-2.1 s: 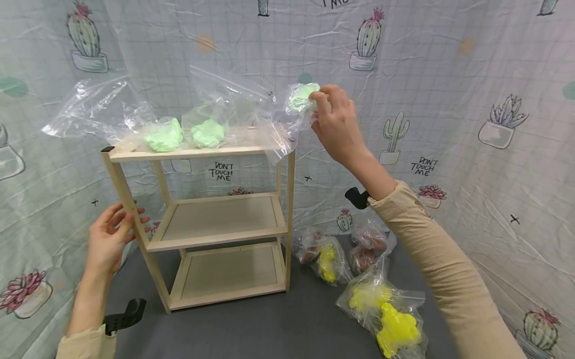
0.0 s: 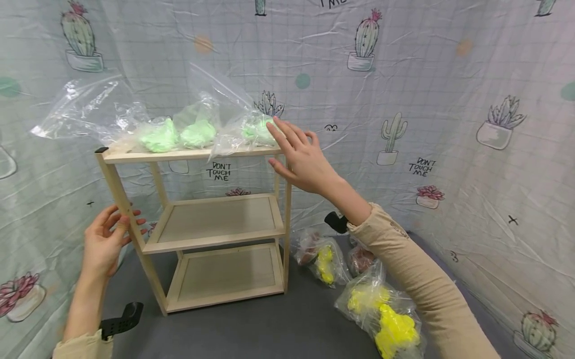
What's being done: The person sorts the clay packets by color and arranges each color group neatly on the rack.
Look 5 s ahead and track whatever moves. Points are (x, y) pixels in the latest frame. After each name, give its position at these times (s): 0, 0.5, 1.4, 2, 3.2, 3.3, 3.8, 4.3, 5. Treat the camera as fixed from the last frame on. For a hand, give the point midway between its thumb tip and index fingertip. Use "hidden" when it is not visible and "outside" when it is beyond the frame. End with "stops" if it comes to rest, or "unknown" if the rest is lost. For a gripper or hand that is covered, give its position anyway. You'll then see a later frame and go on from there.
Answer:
yellow clay in clear bag: (395, 331) (395, 331) (395, 331) (395, 331) (385, 331) (385, 331) (383, 330) (354, 317) (280, 276)
right hand: (267, 144) (326, 198) (392, 350) outside (380, 342) (380, 342) (373, 339) (348, 320) (278, 276)

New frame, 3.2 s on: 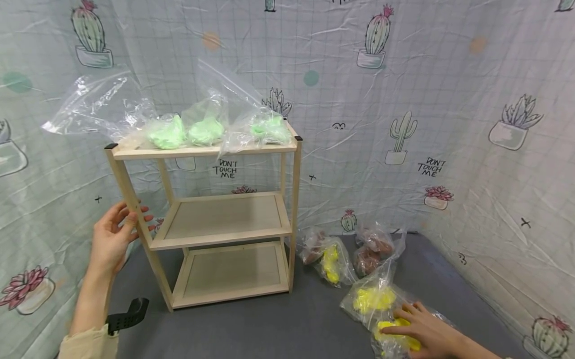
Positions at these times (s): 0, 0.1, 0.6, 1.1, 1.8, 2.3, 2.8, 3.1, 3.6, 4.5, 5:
yellow clay in clear bag: (395, 334) (395, 334) (394, 333) (364, 319) (290, 276) (233, 229) (230, 204) (234, 203) (236, 222) (236, 221) (212, 218)
right hand: (388, 344) (388, 344) (381, 341) (356, 321) (286, 275) (228, 227) (227, 198) (235, 198) (234, 217) (243, 247) (209, 252)

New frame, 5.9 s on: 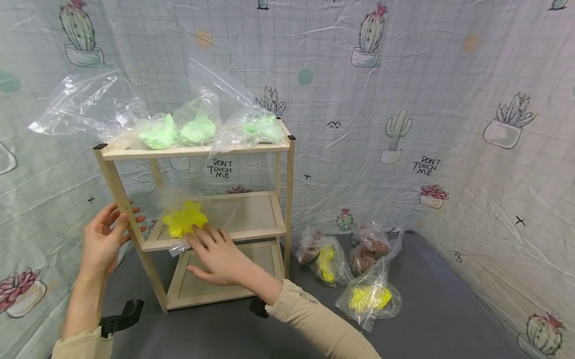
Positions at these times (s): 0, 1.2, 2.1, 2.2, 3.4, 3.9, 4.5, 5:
yellow clay in clear bag: (369, 297) (369, 297) (369, 297) (369, 297) (367, 302) (367, 306) (360, 305) (354, 299)
right hand: (183, 252) (304, 279) (374, 296) (376, 298) (371, 305) (373, 309) (366, 303) (363, 300)

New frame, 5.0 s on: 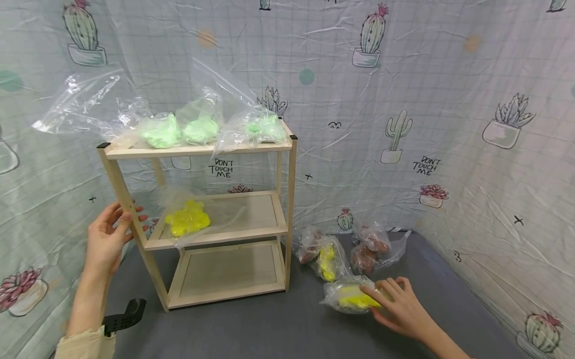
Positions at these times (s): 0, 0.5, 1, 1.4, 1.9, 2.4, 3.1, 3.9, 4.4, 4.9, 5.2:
yellow clay in clear bag: (357, 297) (339, 287) (300, 266) (271, 239) (247, 215) (240, 207) (228, 216) stops
right hand: (364, 299) (347, 291) (311, 276) (280, 247) (246, 219) (239, 205) (225, 226) (223, 228) (237, 236) (293, 255) (323, 257)

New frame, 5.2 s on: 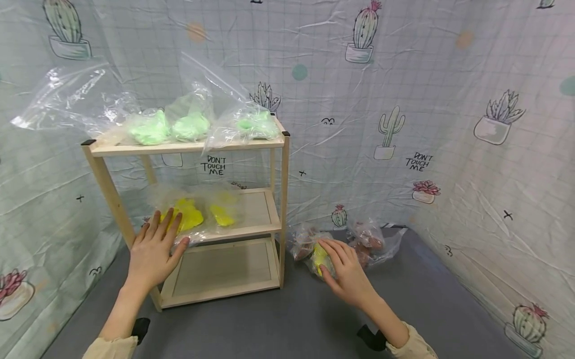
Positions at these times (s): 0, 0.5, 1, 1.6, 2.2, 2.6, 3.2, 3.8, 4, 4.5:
yellow clay in clear bag: (320, 258) (320, 258) (321, 259) (318, 255) (319, 254) (326, 257) (336, 257) (347, 245) (340, 246) (321, 235)
right hand: (317, 254) (331, 257) (321, 260) (318, 260) (321, 259) (327, 262) (339, 259) (350, 247) (346, 249) (329, 245)

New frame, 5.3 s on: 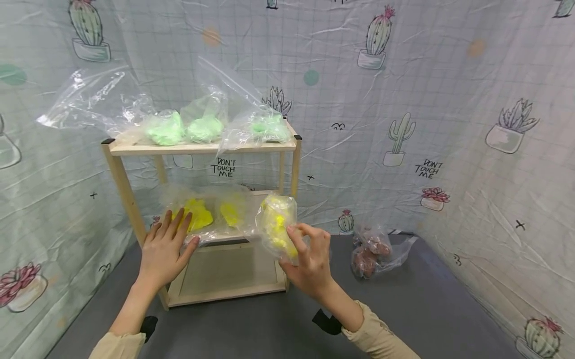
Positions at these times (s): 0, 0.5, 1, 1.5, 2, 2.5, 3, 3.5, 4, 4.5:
yellow clay in clear bag: (279, 226) (273, 190) (263, 180) (261, 193) (264, 200) (265, 201) (264, 206) stops
right hand: (282, 239) (273, 203) (255, 193) (253, 195) (253, 212) (256, 214) (262, 233) (300, 250) (334, 258) (326, 263)

